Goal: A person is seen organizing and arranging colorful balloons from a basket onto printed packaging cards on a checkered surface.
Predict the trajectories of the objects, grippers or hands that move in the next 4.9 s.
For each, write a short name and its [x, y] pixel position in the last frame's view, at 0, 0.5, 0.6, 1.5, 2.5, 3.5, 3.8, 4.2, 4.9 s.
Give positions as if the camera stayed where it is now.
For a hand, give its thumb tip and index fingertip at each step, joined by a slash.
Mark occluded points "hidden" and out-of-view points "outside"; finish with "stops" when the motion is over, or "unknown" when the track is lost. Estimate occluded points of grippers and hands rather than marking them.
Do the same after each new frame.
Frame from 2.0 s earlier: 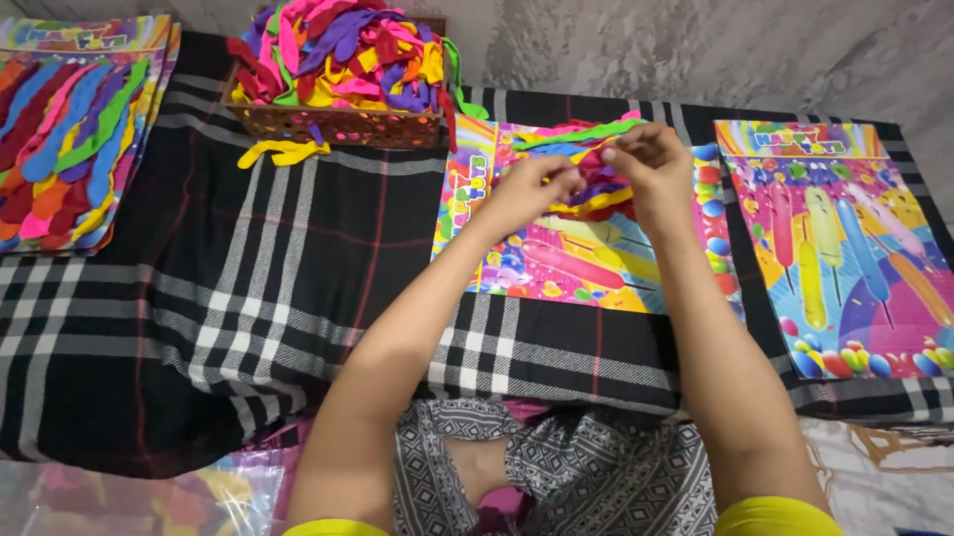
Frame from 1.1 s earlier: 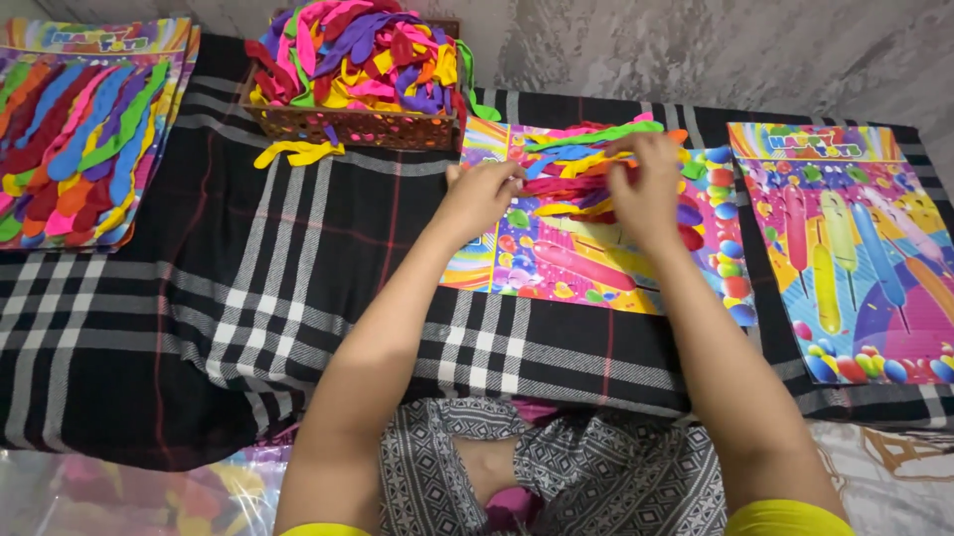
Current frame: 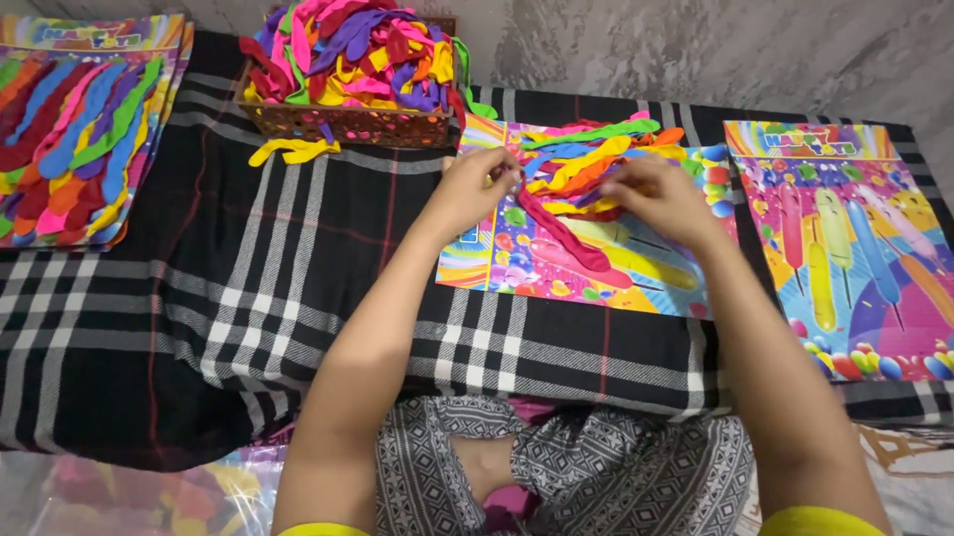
crimson long balloon: [555, 228] [540, 173] [552, 172] [524, 182] [523, 182] [555, 181] [553, 188] [606, 182] [605, 179]
left hand: [518, 178]/[518, 172] [502, 158]/[498, 154] [500, 161]/[496, 159] [512, 188]/[512, 184] [514, 186]/[517, 178] [488, 162]/[484, 154] [470, 165]/[452, 161] [476, 141]/[474, 143] [476, 142]/[474, 143]
right hand: [600, 193]/[601, 188] [551, 188]/[546, 197] [598, 182]/[595, 198] [526, 198]/[518, 166] [526, 183]/[525, 183] [549, 178]/[549, 170] [539, 198]/[538, 187] [520, 207]/[528, 197] [526, 209]/[524, 195]

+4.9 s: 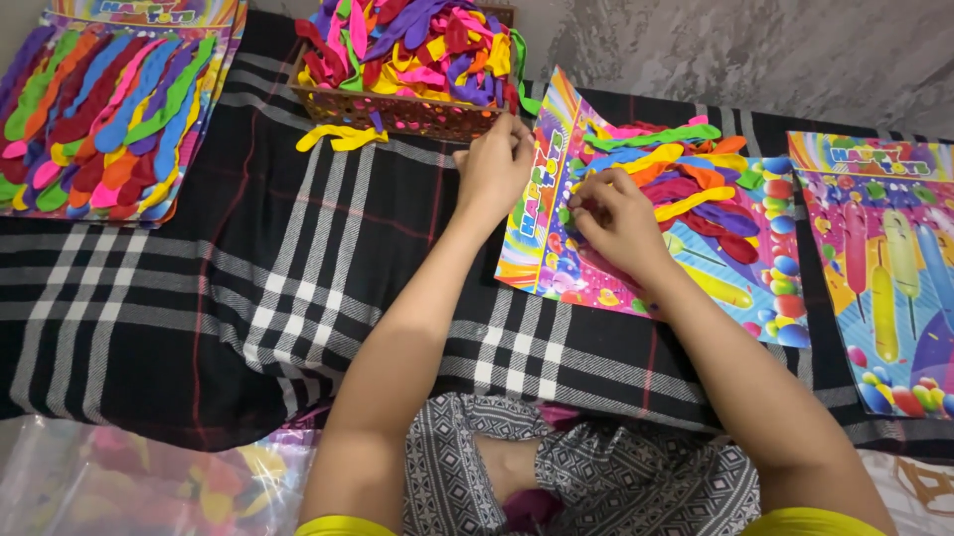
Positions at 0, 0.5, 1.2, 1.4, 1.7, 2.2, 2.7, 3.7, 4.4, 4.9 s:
crimson long balloon: [666, 191] [668, 189] [666, 189] [665, 190] [640, 192] [602, 197] [617, 197] [650, 197] hidden hidden
red long balloon: [511, 98] [511, 98] [511, 98] [511, 98] [511, 98] [511, 98] [511, 98] [490, 115] [544, 114] [637, 131]
left hand: [529, 142]/[527, 143] [525, 139]/[524, 140] [526, 140]/[524, 140] [524, 141]/[523, 139] [522, 140]/[520, 139] [517, 157]/[509, 138] [564, 192]/[557, 159] [469, 123]/[480, 108] [536, 139]/[552, 75] [549, 134]/[561, 118]
right hand: [575, 215]/[575, 200] [582, 215]/[573, 205] [583, 216]/[573, 207] [579, 219]/[571, 205] [593, 213]/[591, 199] [613, 203]/[603, 189] [598, 188]/[596, 160] [507, 115]/[510, 102] [561, 118]/[563, 130] [723, 128]/[723, 136]

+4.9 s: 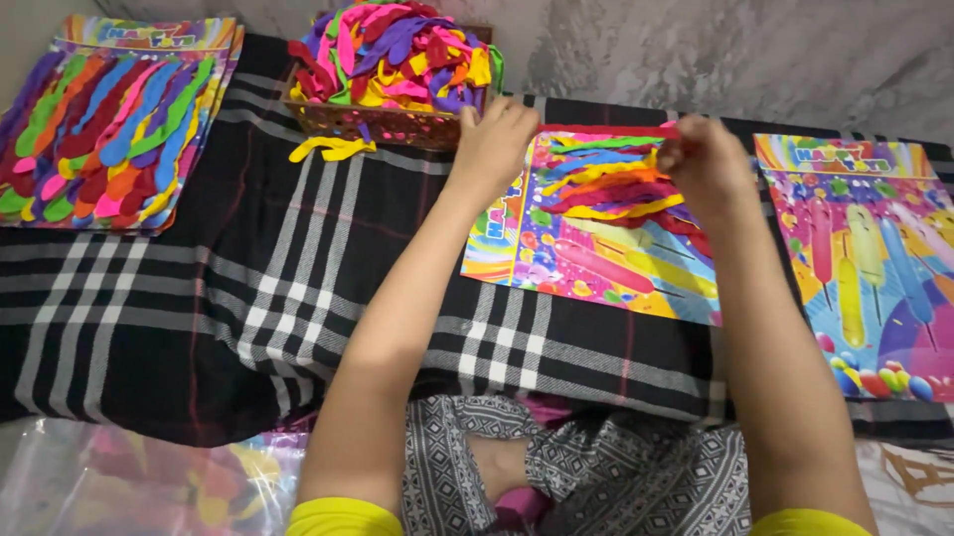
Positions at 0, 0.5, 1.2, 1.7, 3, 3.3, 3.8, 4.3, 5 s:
red long balloon: [599, 130] [666, 171] [606, 198] [611, 192] [560, 198] [560, 195] [562, 201] [563, 204] [624, 197]
left hand: [525, 138]/[535, 123] [581, 181]/[577, 182] [589, 209]/[597, 205] [550, 182]/[549, 180] [547, 204]/[547, 198] [543, 202]/[547, 197] [551, 198]/[549, 194] [544, 198]/[547, 189] [503, 177]/[494, 190]
right hand: [681, 127]/[682, 134] [794, 150]/[788, 152] [613, 216]/[617, 202] [668, 205]/[674, 189] [554, 205]/[556, 193] [564, 192]/[561, 193] [566, 197]/[564, 192] [566, 204]/[567, 202] [547, 231]/[553, 225]

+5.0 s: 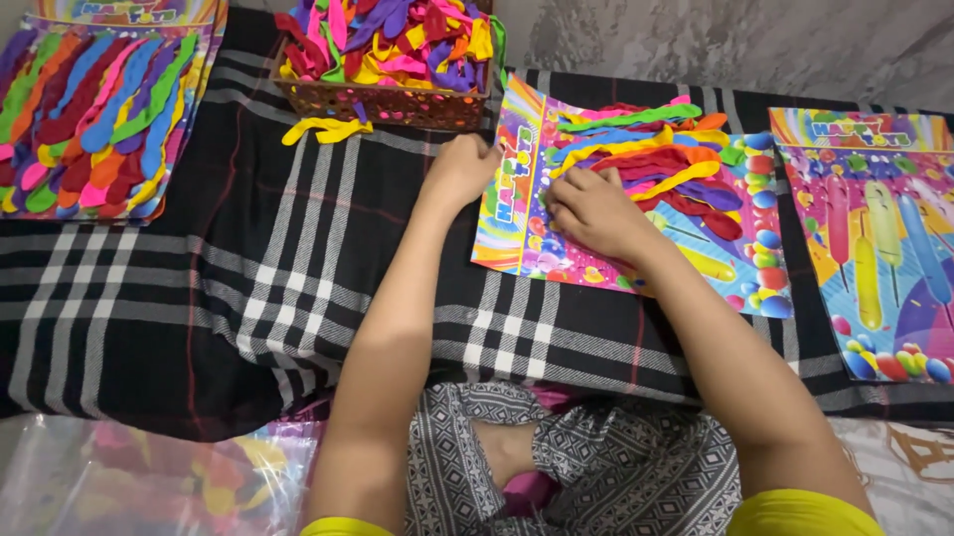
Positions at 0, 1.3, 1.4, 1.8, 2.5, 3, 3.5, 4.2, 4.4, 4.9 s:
red long balloon: [632, 176] [638, 173] [639, 172] [637, 173] [642, 172] [642, 173] [642, 172] [563, 190] [564, 187] [558, 185]
left hand: [504, 157]/[495, 171] [509, 133]/[512, 144] [510, 134]/[512, 145] [510, 134]/[514, 144] [511, 135]/[514, 145] [512, 133]/[514, 144] [510, 134]/[511, 146] [494, 142]/[481, 147] [494, 154]/[483, 139] [521, 184]/[522, 166]
right hand: [551, 213]/[557, 207] [559, 210]/[559, 197] [557, 210]/[554, 199] [556, 213]/[553, 196] [562, 211]/[552, 193] [566, 206]/[557, 196] [565, 211]/[554, 200] [580, 204]/[583, 193] [587, 196]/[589, 182] [587, 189]/[575, 165]

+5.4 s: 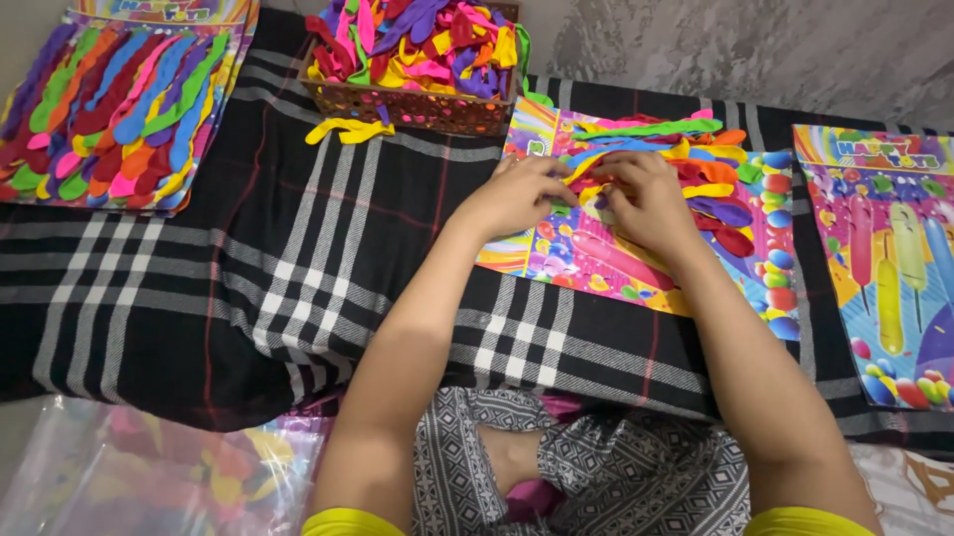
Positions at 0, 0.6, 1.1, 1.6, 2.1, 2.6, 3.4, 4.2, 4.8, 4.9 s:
red long balloon: [584, 186] [646, 181] [645, 181] [644, 180] [644, 180] [644, 179] [642, 181] [576, 192] [568, 198] [572, 203]
left hand: [544, 205]/[572, 206] [505, 170]/[491, 150] [515, 149]/[513, 147] stops
right hand: [609, 191]/[595, 176] [558, 204]/[551, 187] [562, 211]/[566, 204] [559, 221]/[561, 209] [567, 219]/[565, 216] [574, 225]/[566, 215] [574, 221]/[561, 209] [576, 216]/[564, 210] [577, 222]/[564, 212] [580, 217]/[567, 204]

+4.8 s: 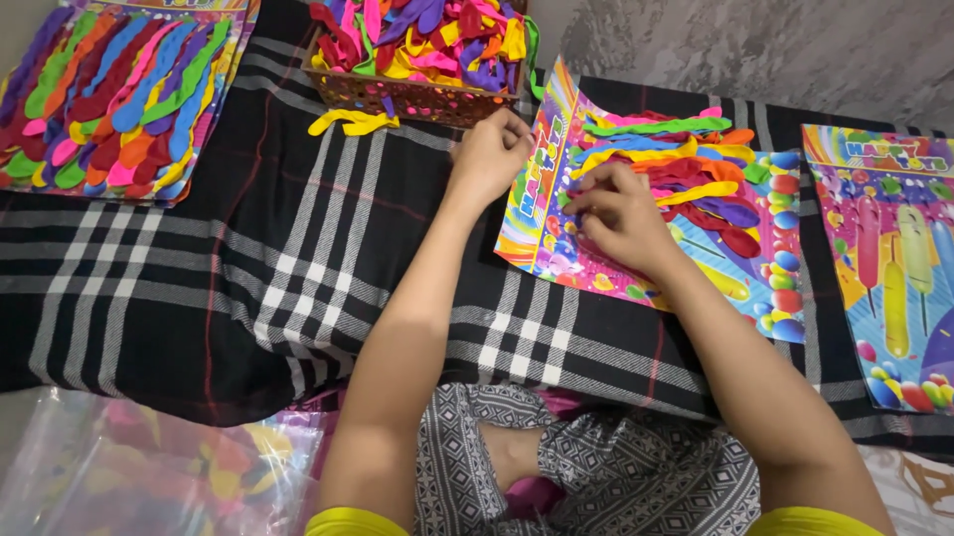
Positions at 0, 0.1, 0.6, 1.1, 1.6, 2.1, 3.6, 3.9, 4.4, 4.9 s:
pink long balloon: hidden hidden hidden hidden hidden hidden [445, 42] [470, 49] [567, 116] [624, 172]
left hand: [529, 141]/[529, 138] [527, 142]/[528, 139] [525, 144]/[523, 140] [549, 182]/[560, 160] [553, 193]/[566, 197] [549, 146]/[564, 131] [424, 40]/[426, 44] [444, 38]/[442, 40] [545, 117]/[546, 97] [615, 184]/[614, 181]
right hand: [584, 220]/[571, 210] [587, 215]/[574, 201] [590, 212]/[581, 197] [617, 183]/[616, 165] [613, 186]/[603, 168] [632, 168]/[619, 164] [472, 38]/[471, 43] [497, 51]/[502, 34] [607, 131]/[608, 124] [630, 176]/[635, 162]

